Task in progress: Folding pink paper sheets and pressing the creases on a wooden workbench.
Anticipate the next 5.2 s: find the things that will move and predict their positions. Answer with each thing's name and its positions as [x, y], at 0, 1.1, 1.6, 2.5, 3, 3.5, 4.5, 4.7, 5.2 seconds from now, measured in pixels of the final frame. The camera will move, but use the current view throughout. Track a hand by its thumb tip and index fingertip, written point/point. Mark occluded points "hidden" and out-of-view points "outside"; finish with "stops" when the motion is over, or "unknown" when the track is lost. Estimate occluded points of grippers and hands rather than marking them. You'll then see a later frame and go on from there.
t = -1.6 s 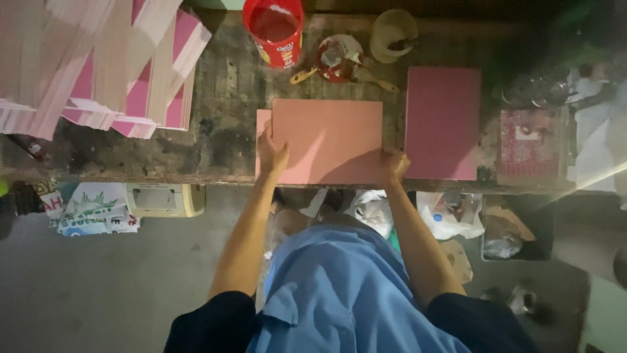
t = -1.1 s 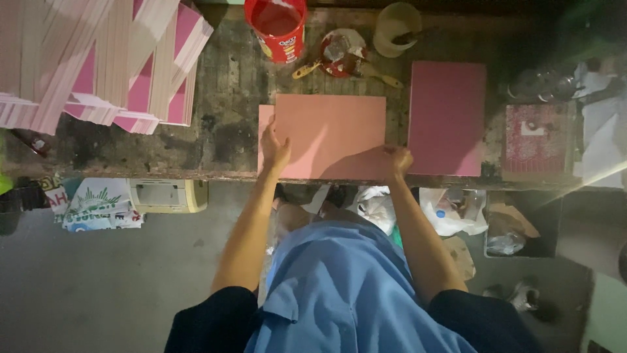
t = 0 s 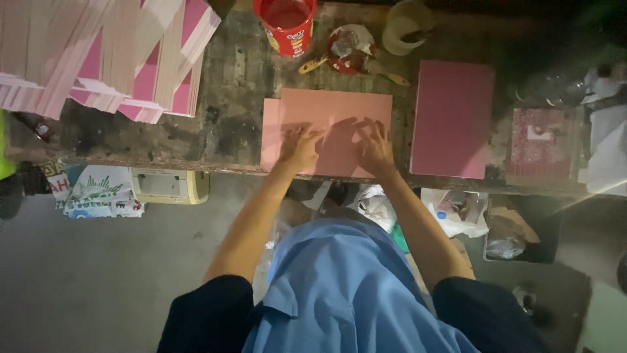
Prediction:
stack of pink paper sheets: hidden outside outside outside outside [332, 132] stops
left hand: [318, 153]/[324, 134] outside outside outside outside [271, 161]/[254, 122] [302, 155]/[275, 131] [296, 167]/[274, 126] [297, 157]/[277, 127]
right hand: [357, 143]/[354, 130] outside outside outside outside [397, 137]/[409, 106] [379, 145]/[383, 126] [380, 142]/[386, 126] [381, 138]/[384, 128]

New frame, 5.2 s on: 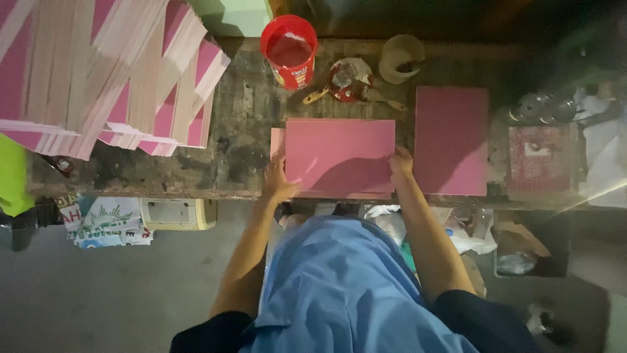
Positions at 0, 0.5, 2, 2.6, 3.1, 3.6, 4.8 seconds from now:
left hand: [306, 181]/[285, 152] [316, 168]/[293, 147] [300, 155]/[285, 143] [291, 153]/[282, 154] [288, 163]/[284, 166] [302, 171]/[294, 151] [324, 107]/[313, 85]
right hand: [385, 158]/[387, 148] [394, 163]/[395, 164] [393, 153]/[390, 154] [399, 155]/[404, 156] [397, 163]/[397, 166] [385, 159]/[390, 156] [390, 101]/[394, 89]

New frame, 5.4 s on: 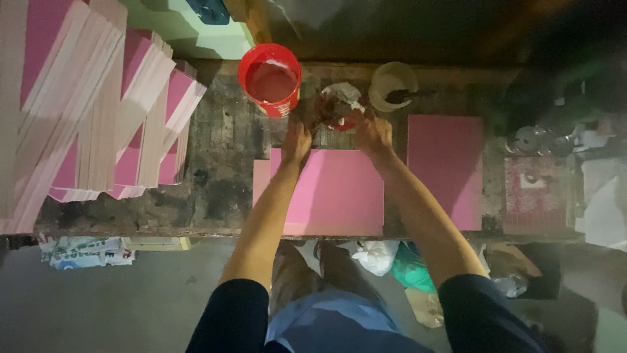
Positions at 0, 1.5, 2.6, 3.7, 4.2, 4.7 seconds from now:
wooden-handled glue brush: [353, 113] [353, 112] [345, 112] [342, 104] [350, 109] [341, 109]
left hand: [306, 129]/[302, 129] [312, 135]/[311, 141] [314, 130]/[314, 139] [315, 132]/[312, 136] [316, 120]/[312, 129] [318, 132]/[313, 131]
right hand: [360, 113]/[349, 103] [369, 117]/[359, 125] [356, 124]/[359, 127] [345, 92]/[354, 101] [360, 116]/[365, 122] [352, 115]/[359, 117]

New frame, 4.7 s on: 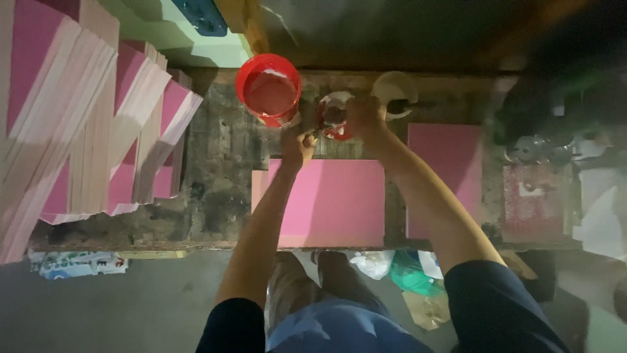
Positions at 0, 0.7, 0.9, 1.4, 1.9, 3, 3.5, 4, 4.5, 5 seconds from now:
yellow-handled brush: [316, 131] [309, 141] [303, 150] [308, 144] stops
wooden-handled glue brush: [339, 115] [347, 132] [354, 139] [298, 241] [287, 253] [321, 249] [312, 249] [306, 254] [326, 249] [343, 253]
left hand: [315, 137]/[310, 135] [295, 142]/[301, 138] [293, 158]/[298, 146] [269, 206]/[273, 199] [279, 203]/[274, 199] [272, 222]/[282, 198] [278, 207]/[277, 193] [284, 226]/[286, 191] [296, 210]/[318, 200] [324, 206]/[334, 188]
right hand: [350, 120]/[357, 122] [354, 134]/[356, 139] [372, 149]/[371, 155] [315, 239]/[318, 241] [301, 251]/[304, 257] [335, 247]/[340, 242] [330, 249]/[333, 244] [322, 255]/[328, 249] [341, 258]/[342, 252] [362, 258]/[366, 252]

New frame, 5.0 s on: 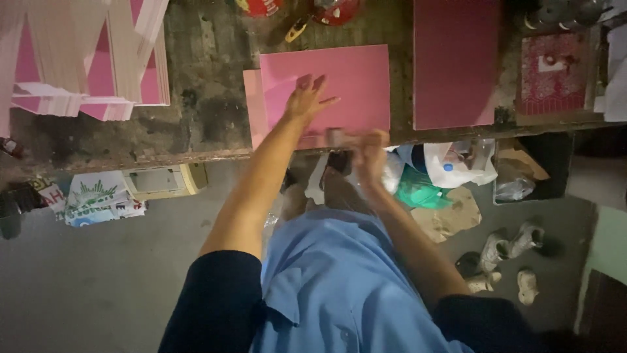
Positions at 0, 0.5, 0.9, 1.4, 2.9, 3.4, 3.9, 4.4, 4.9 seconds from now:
wooden-handled glue brush: [346, 138] [386, 135] [376, 133] [376, 136] [418, 137] [397, 135] [343, 137] [422, 136] [408, 136]
left hand: [324, 102]/[333, 79] [323, 104]/[332, 90] [338, 100]/[326, 76] [340, 100]/[328, 73] [337, 102]/[327, 74] [342, 103]/[329, 77] [314, 94]/[307, 76] [299, 102]/[310, 94] [289, 107]/[306, 95]
right hand: [366, 140]/[371, 133] [394, 141]/[402, 131] [395, 133]/[400, 127] [393, 146]/[406, 129] [423, 142]/[440, 135] [415, 134]/[418, 136] [363, 140]/[369, 129] [438, 136]/[438, 133] [420, 141]/[431, 135]

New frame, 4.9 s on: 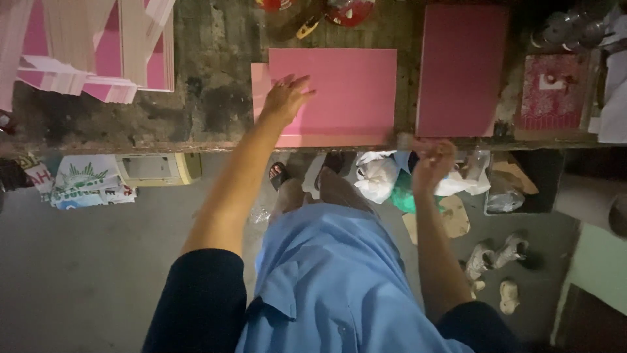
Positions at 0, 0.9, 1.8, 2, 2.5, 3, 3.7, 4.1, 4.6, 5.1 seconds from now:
wooden-handled glue brush: [414, 143] [361, 138] [361, 141] [302, 139] [332, 138] [431, 143] [435, 145] [319, 140] [339, 143] [441, 122]
left hand: [297, 105]/[315, 95] [291, 100]/[310, 93] [304, 106]/[299, 81] [283, 113]/[295, 81] [292, 107]/[307, 90] [288, 108]/[307, 92] [285, 98]/[305, 93] [282, 97]/[303, 90] [291, 95]/[304, 89] [303, 90]/[293, 75]
right hand: [426, 149]/[437, 144] [377, 149]/[399, 138] [379, 149]/[387, 145] [323, 140]/[329, 136] [353, 145]/[361, 135] [436, 150]/[450, 151] [444, 145]/[454, 143] [344, 141]/[352, 134] [361, 141]/[368, 137] [469, 123]/[474, 122]

